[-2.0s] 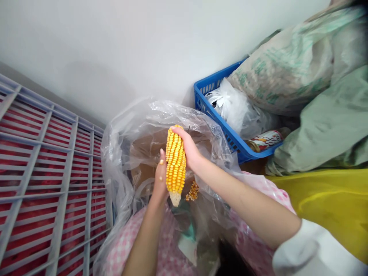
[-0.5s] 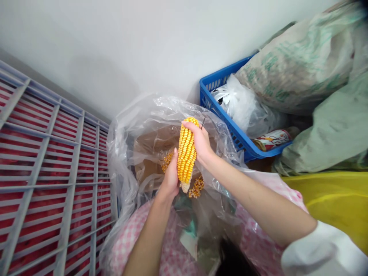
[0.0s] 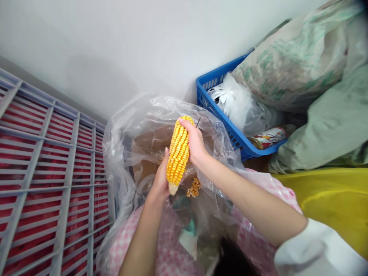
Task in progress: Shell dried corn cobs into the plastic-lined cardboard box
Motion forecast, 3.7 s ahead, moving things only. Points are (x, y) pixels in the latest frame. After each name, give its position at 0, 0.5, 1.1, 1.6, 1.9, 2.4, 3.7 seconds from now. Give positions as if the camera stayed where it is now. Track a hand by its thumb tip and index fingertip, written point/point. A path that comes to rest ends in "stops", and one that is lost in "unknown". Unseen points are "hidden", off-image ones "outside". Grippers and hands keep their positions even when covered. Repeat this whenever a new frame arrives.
yellow dried corn cob: (179, 154) (178, 154) (182, 138) (167, 153) (150, 159) (148, 170) (160, 150)
thin dark metal pick: (198, 123) (190, 125) (200, 119) (186, 138) (178, 149) (165, 182) (176, 151)
left hand: (170, 151)/(183, 160) (169, 150)/(179, 146) (164, 147)/(178, 156) (140, 145)/(146, 160) (102, 148)/(124, 150) (113, 149)/(128, 158) unknown
right hand: (181, 120)/(181, 124) (170, 130)/(174, 127) (181, 114)/(185, 111) (177, 151)/(180, 146) (167, 173)/(177, 163) (166, 196)/(170, 180) (169, 179)/(169, 169)

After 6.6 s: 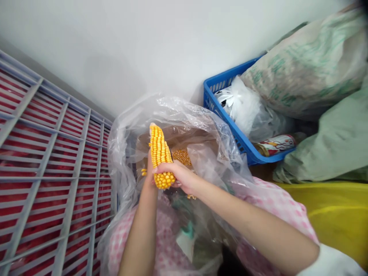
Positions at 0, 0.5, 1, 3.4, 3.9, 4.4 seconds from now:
yellow dried corn cob: (160, 156) (167, 154) (155, 156) (185, 152) (190, 144) (192, 146)
thin dark metal pick: (171, 156) (169, 159) (167, 161) (199, 131) (210, 121) (209, 118)
right hand: (155, 171)/(155, 174) (163, 165)/(164, 169) (150, 174)/(157, 167) (176, 134)/(185, 139) (186, 124)/(191, 129) (187, 123)/(191, 129)

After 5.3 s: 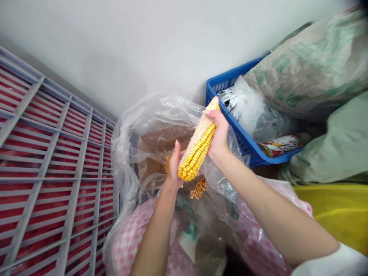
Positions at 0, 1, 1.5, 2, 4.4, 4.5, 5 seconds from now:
yellow dried corn cob: (198, 143) (204, 141) (201, 137) (201, 136) (179, 138) (171, 136) (173, 131)
thin dark metal pick: hidden (233, 112) (237, 112) (236, 113) (191, 121) (182, 125) (184, 134)
right hand: (208, 111)/(198, 116) (216, 110)/(213, 117) (218, 106)/(208, 112) (211, 110)/(210, 114) (197, 115)/(189, 125) (185, 125)/(187, 139) (188, 135)/(192, 144)

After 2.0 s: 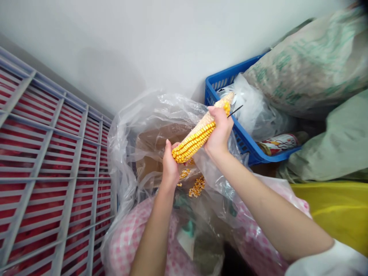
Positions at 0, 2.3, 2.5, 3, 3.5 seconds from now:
yellow dried corn cob: (199, 134) (176, 137) (169, 134) (171, 130) (179, 135)
thin dark metal pick: (235, 111) (189, 119) (180, 123) (182, 133) (186, 134)
left hand: (167, 140)/(182, 147) (178, 146)/(181, 145) (166, 139)/(173, 142) (176, 147)/(168, 144) (188, 156)/(178, 151)
right hand: (210, 108)/(209, 112) (195, 112)/(187, 124) (183, 124)/(185, 137) (186, 133)/(190, 142) (189, 134)/(195, 147)

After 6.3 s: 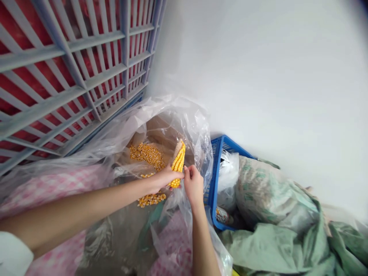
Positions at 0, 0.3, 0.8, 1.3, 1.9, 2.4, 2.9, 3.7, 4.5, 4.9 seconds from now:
yellow dried corn cob: (178, 163) (181, 162) (184, 161) (187, 160) (187, 160) (189, 159) (187, 158) (182, 162) hidden hidden
thin dark metal pick: (183, 169) (190, 162) (194, 160) (195, 165) (195, 165) (195, 166) (193, 166) (193, 160) (181, 161) (185, 163)
left hand: (185, 176)/(183, 170) (189, 171)/(190, 172) (192, 173)/(190, 172) (186, 177)/(184, 167) (187, 177)/(185, 167) (186, 178)/(184, 167) (180, 178)/(178, 165) (181, 179)/(181, 168) unknown
right hand: (188, 168)/(188, 177) (193, 165)/(191, 173) (197, 164)/(197, 172) (198, 169)/(200, 179) (197, 168)/(200, 179) (197, 170)/(200, 181) (191, 170)/(194, 180) (194, 165)/(190, 177) (186, 162)/(183, 171) (188, 163)/(187, 171)

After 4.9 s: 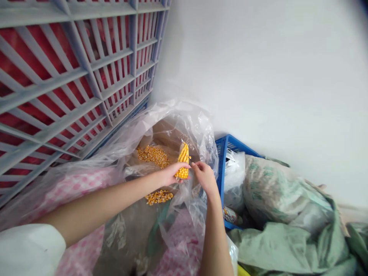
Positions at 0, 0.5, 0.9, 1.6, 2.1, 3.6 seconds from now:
thin dark metal pick: (190, 163) (204, 165) (197, 164) (200, 159) (207, 157) (206, 158)
right hand: (194, 163)/(192, 170) (202, 163)/(200, 168) (201, 166)/(198, 172) (203, 161)/(198, 170) (212, 160)/(207, 169) (209, 161)/(207, 171)

